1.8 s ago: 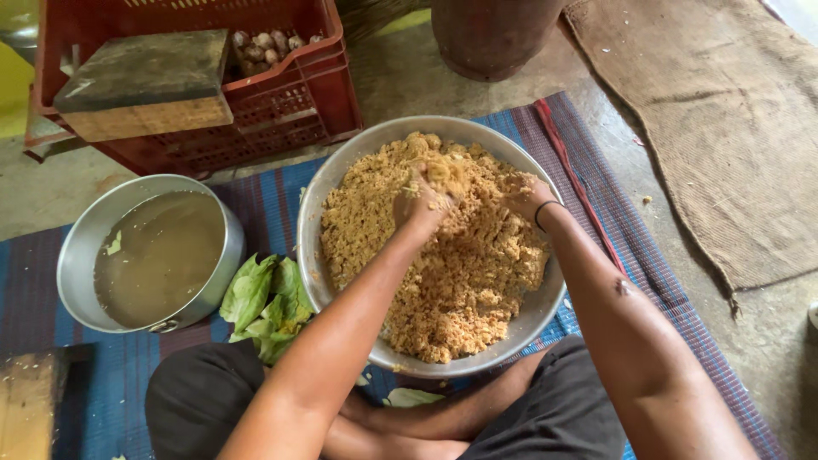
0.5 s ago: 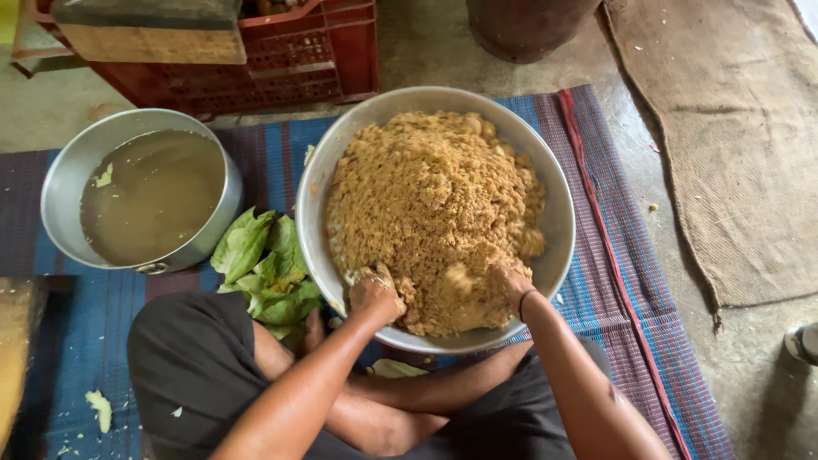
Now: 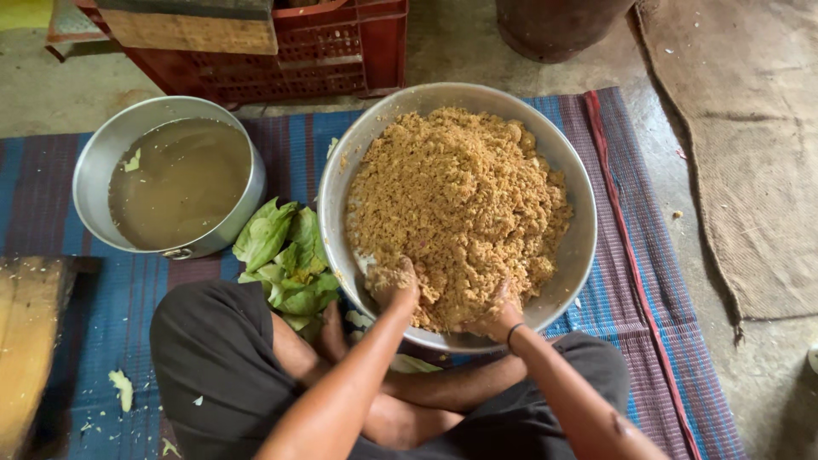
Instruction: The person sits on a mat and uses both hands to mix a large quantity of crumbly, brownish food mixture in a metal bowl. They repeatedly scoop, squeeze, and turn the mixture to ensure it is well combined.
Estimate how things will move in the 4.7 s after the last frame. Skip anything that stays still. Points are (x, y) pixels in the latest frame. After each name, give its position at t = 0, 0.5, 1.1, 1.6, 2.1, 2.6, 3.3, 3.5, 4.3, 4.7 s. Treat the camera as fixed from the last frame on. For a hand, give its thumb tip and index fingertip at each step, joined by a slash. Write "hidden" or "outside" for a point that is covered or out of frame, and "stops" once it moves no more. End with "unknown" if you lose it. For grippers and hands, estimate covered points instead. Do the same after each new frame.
crumbly brown food mixture: (459, 217) (455, 209) (463, 220) (451, 218) (451, 211) (454, 222) (454, 229) (462, 224) (440, 220) (443, 225)
left hand: (409, 258)/(393, 271) (434, 242)/(427, 256) (456, 182)/(437, 173) (462, 187)/(448, 167) (437, 238)/(439, 220) (430, 228)/(427, 230) (451, 198)/(432, 158) (466, 230)/(447, 171) (402, 290)/(398, 283) (421, 291)/(411, 285)
right hand: (471, 327)/(472, 299) (452, 290)/(472, 259) (478, 200)/(476, 190) (468, 240)/(479, 218) (463, 280)/(477, 250) (473, 246)/(473, 236) (492, 175)/(489, 154) (523, 188)/(525, 172) (487, 127)/(502, 117) (498, 159)/(507, 152)

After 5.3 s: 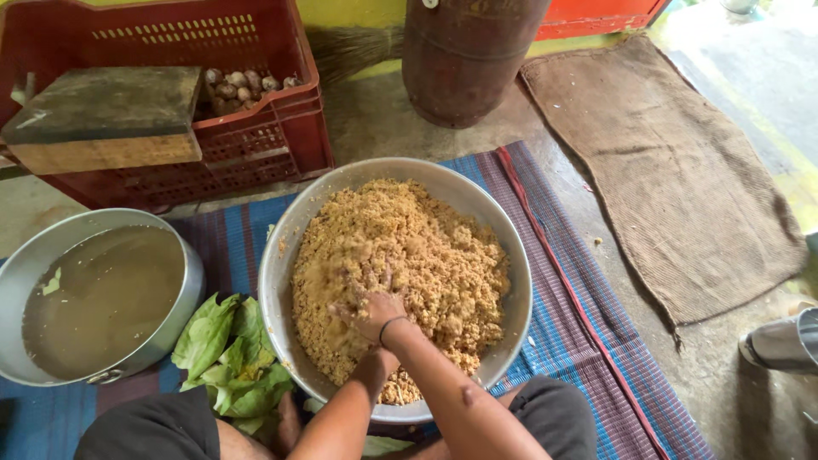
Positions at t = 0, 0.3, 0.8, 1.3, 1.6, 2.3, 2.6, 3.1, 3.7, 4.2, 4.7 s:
left hand: (403, 352)/(397, 354) (398, 359)/(394, 360) (393, 380)/(390, 382) (401, 368)/(399, 368) (405, 360)/(404, 358) (409, 337)/(408, 330) (412, 334)/(411, 328) (408, 339)/(406, 334) (409, 345)/(406, 343) stops
right hand: (350, 314)/(354, 292) (403, 230)/(397, 225) (373, 194)/(378, 190) (441, 216)/(437, 223) (416, 246)/(436, 229) (361, 282)/(362, 242) (385, 271)/(403, 251) (428, 243)/(429, 215) (464, 232)/(484, 236) (390, 261)/(428, 234) (325, 274)/(345, 251)

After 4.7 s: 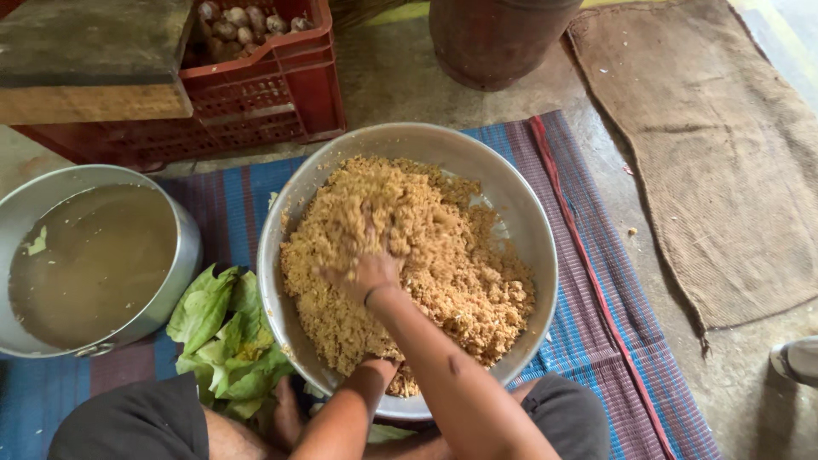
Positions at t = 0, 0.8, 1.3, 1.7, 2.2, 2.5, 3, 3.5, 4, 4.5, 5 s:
crumbly brown food mixture: (403, 271) (396, 271) (394, 279) (395, 280) (402, 272) (398, 277) (397, 276) (408, 274) (387, 280) (401, 293) (402, 279)
left hand: (401, 335)/(397, 332) (398, 323)/(393, 322) (396, 310)/(392, 311) (396, 308)/(391, 310) (393, 311)/(387, 314) (393, 312)/(386, 316) (392, 307)/(386, 312) (400, 297)/(393, 304) (420, 301)/(413, 314) (398, 233)/(379, 224) (381, 187)/(352, 182)
right hand: (315, 272)/(340, 243) (450, 284)/(459, 268) (501, 299)/(495, 296) (463, 233)/(451, 237) (334, 243)/(348, 230) (359, 321)/(357, 276) (420, 233)/(425, 208) (465, 260)/(482, 251) (466, 298)/(463, 292) (468, 353)/(465, 347) (435, 267)/(408, 267)

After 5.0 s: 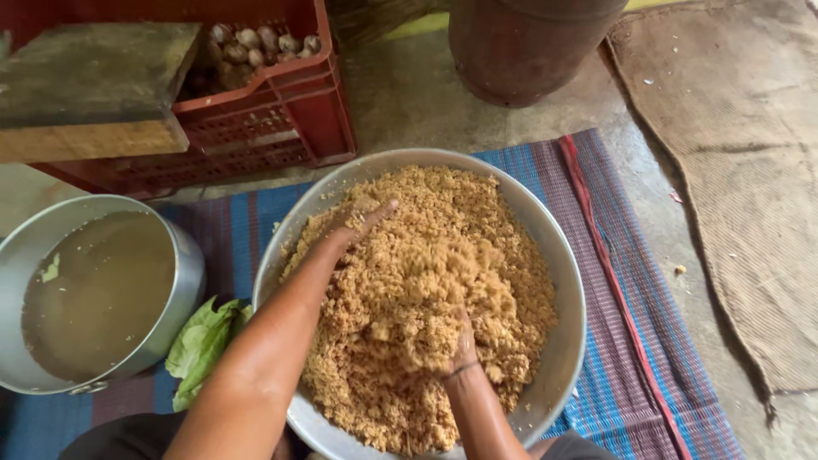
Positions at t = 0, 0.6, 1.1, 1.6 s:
crumbly brown food mixture: (419, 304) (412, 302) (406, 317) (393, 313)
left hand: (398, 204)/(371, 196) (351, 246)/(390, 223) (410, 233)/(425, 226) (361, 262)/(362, 262)
right hand: (455, 293)/(427, 289) (443, 265)/(424, 263) (466, 246)/(491, 215) (424, 278)/(429, 253)

